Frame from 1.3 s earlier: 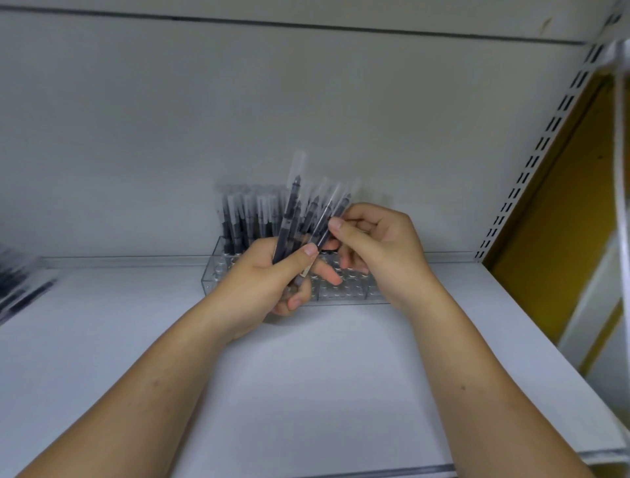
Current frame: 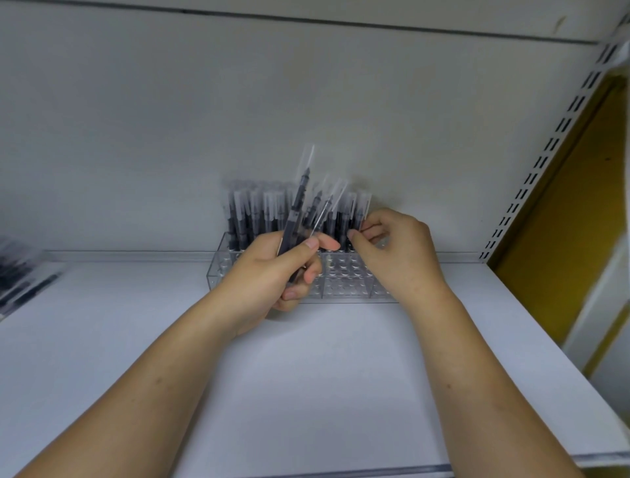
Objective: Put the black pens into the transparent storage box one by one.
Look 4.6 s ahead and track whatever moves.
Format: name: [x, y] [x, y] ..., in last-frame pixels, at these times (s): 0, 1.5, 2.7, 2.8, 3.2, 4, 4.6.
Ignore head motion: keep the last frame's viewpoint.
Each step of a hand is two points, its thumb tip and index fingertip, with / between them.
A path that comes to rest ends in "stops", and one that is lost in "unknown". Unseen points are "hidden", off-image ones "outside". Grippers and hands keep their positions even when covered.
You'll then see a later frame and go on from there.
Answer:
black pen with clear cap: hidden [402, 202] [365, 219] [365, 219] hidden hidden hidden
black pen with clear cap: hidden hidden hidden hidden [320, 226] [406, 198] [379, 214]
right hand: [352, 232]/[359, 233] [415, 191]/[412, 187] [367, 225]/[362, 222] [371, 223]/[368, 219] [348, 217]/[344, 220] [423, 179]/[416, 184] [378, 202]/[384, 206]

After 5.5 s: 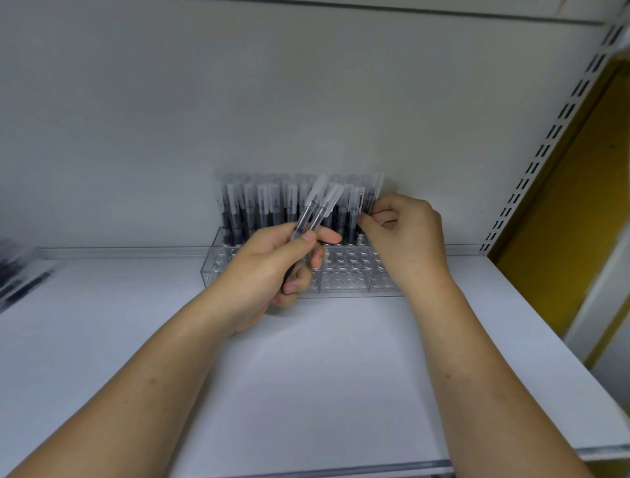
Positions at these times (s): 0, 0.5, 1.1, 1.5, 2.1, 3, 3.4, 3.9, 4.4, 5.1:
black pen with clear cap: hidden hidden [331, 228] [379, 197] [380, 200] [367, 212] hidden hidden hidden hidden
black pen with clear cap: hidden hidden [309, 227] [298, 217] [298, 207] [302, 210] [321, 224] [379, 199] [397, 195] [378, 211]
left hand: [308, 237]/[331, 242] [310, 237]/[332, 240] [323, 241]/[329, 264] [309, 232]/[329, 236] [296, 216]/[313, 228] [300, 221]/[312, 232] [316, 236]/[326, 240] [336, 262]/[336, 235] [338, 271]/[336, 238] [338, 269]/[336, 239]
right hand: [361, 215]/[365, 216] [369, 211]/[372, 214] [333, 224]/[330, 217] [396, 175]/[386, 172] [376, 192]/[375, 186] [380, 189]/[388, 194] [330, 229]/[327, 220] [388, 183]/[382, 178] [409, 182]/[403, 175] [378, 205]/[381, 201]

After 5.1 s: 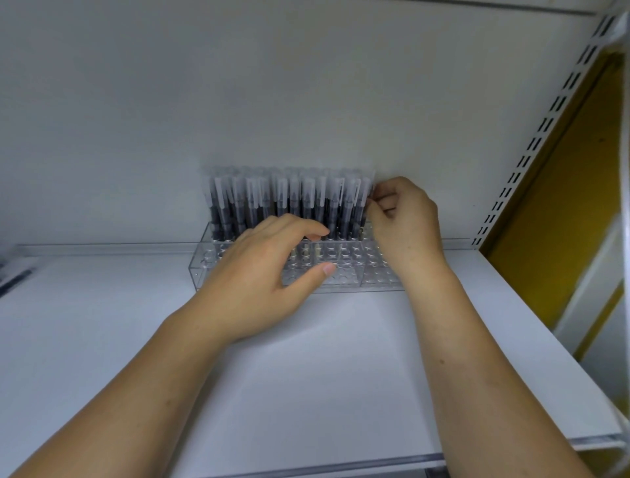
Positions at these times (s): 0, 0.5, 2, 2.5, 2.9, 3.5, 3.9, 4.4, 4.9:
bunch of black pens: hidden hidden outside outside [3, 279] [9, 242] [180, 220] [327, 199] [328, 197]
black pen with clear cap: hidden hidden hidden hidden hidden hidden [210, 226] [378, 199] [398, 174]
left hand: [328, 264]/[326, 234] [321, 258]/[320, 228] outside outside outside [11, 271]/[5, 284] [195, 251]/[203, 263] [341, 216]/[350, 231] [338, 210]/[351, 214]
right hand: [369, 198]/[372, 195] [379, 196]/[378, 191] outside outside [4, 294]/outside [84, 269]/[72, 282] [218, 233]/[219, 229] [398, 181]/[391, 186] [404, 162]/[403, 154]

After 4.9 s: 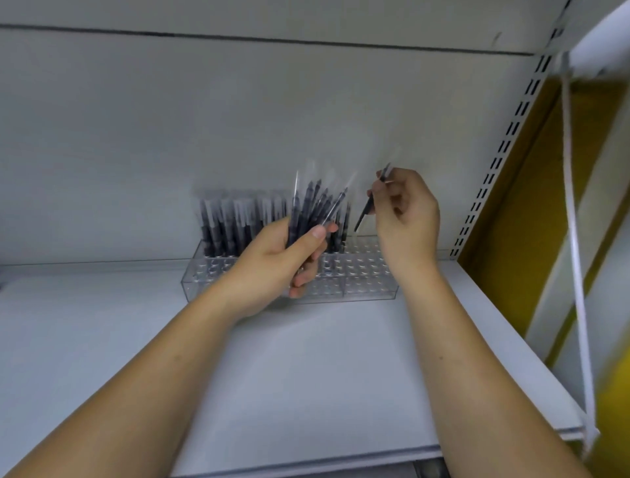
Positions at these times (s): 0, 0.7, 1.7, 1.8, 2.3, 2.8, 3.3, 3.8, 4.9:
bunch of black pens: [310, 217] [299, 218] [301, 220] [300, 220] [300, 222] [295, 217] [295, 216] [296, 217] [302, 225]
black pen with clear cap: [374, 194] [353, 213] hidden hidden hidden hidden hidden hidden hidden
black pen with clear cap: hidden hidden [330, 216] [330, 216] [350, 210] [371, 202] [351, 219] [349, 223] hidden
left hand: [319, 229]/[332, 231] [308, 230]/[321, 229] [317, 232]/[329, 233] [316, 232]/[328, 232] [315, 233]/[329, 241] [308, 229]/[324, 233] [308, 226]/[322, 235] [309, 227]/[323, 235] [320, 235]/[330, 254]
right hand: [380, 184]/[378, 177] [355, 209]/[355, 207] [340, 215]/[335, 219] [338, 217]/[336, 220] [358, 200]/[357, 205] [373, 201]/[373, 199] [351, 226]/[354, 227] [361, 208]/[364, 213] [426, 188]/[418, 180]

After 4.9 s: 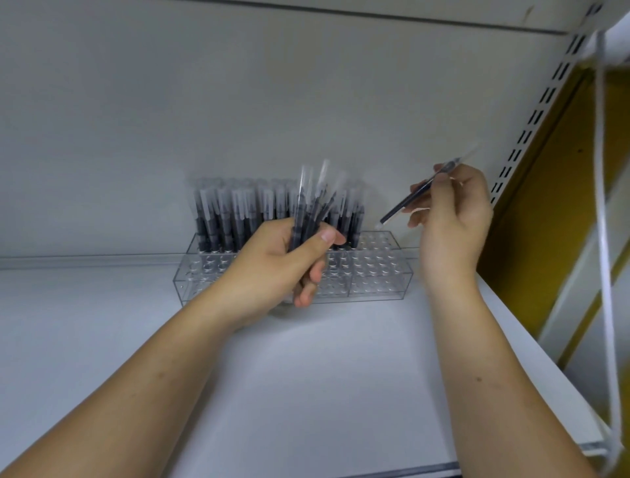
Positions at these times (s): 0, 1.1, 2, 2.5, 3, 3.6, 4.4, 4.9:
bunch of black pens: [308, 219] [312, 216] [305, 218] [303, 207] [302, 222] [310, 218] [315, 215] [311, 212]
black pen with clear cap: [425, 186] [368, 217] hidden hidden hidden hidden hidden hidden
black pen with clear cap: hidden hidden [382, 192] [391, 199] [372, 212] [368, 219] hidden hidden
black pen with clear cap: hidden hidden hidden hidden hidden hidden [374, 204] [388, 203]
left hand: [328, 230]/[339, 251] [316, 226]/[333, 226] [322, 224]/[331, 235] [309, 211]/[327, 230] [303, 226]/[328, 230] [312, 224]/[332, 226] [319, 227]/[338, 237] [312, 224]/[333, 227]
right hand: [443, 180]/[435, 172] [372, 213]/[372, 211] [391, 184]/[387, 186] [394, 191]/[392, 191] [368, 219]/[370, 223] [384, 203]/[377, 200] [397, 185]/[389, 188] [395, 194]/[388, 188]

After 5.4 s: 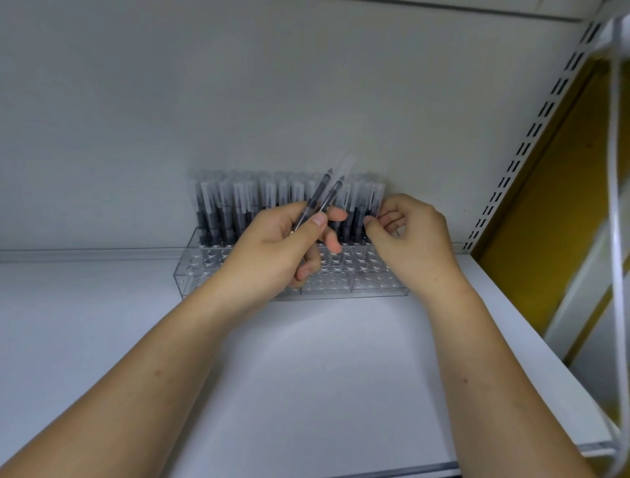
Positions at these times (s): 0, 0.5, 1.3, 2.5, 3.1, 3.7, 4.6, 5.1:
black pen with clear cap: hidden [341, 205] [419, 186] [385, 203] hidden hidden hidden hidden
black pen with clear cap: hidden [321, 207] [315, 203] [316, 199] [332, 205] [373, 194] [391, 202] [387, 210]
left hand: [315, 217]/[337, 219] [323, 220]/[338, 239] [316, 219]/[339, 222] [303, 208]/[332, 217] [317, 220]/[337, 215] [331, 239]/[346, 233] [335, 253]/[340, 234] [335, 251]/[340, 233]
right hand: [369, 220]/[375, 221] [356, 206]/[349, 207] [431, 172]/[422, 159] [387, 204]/[384, 204] [377, 196]/[370, 196] [392, 182]/[389, 183] [395, 195]/[394, 188] [391, 210]/[391, 202]

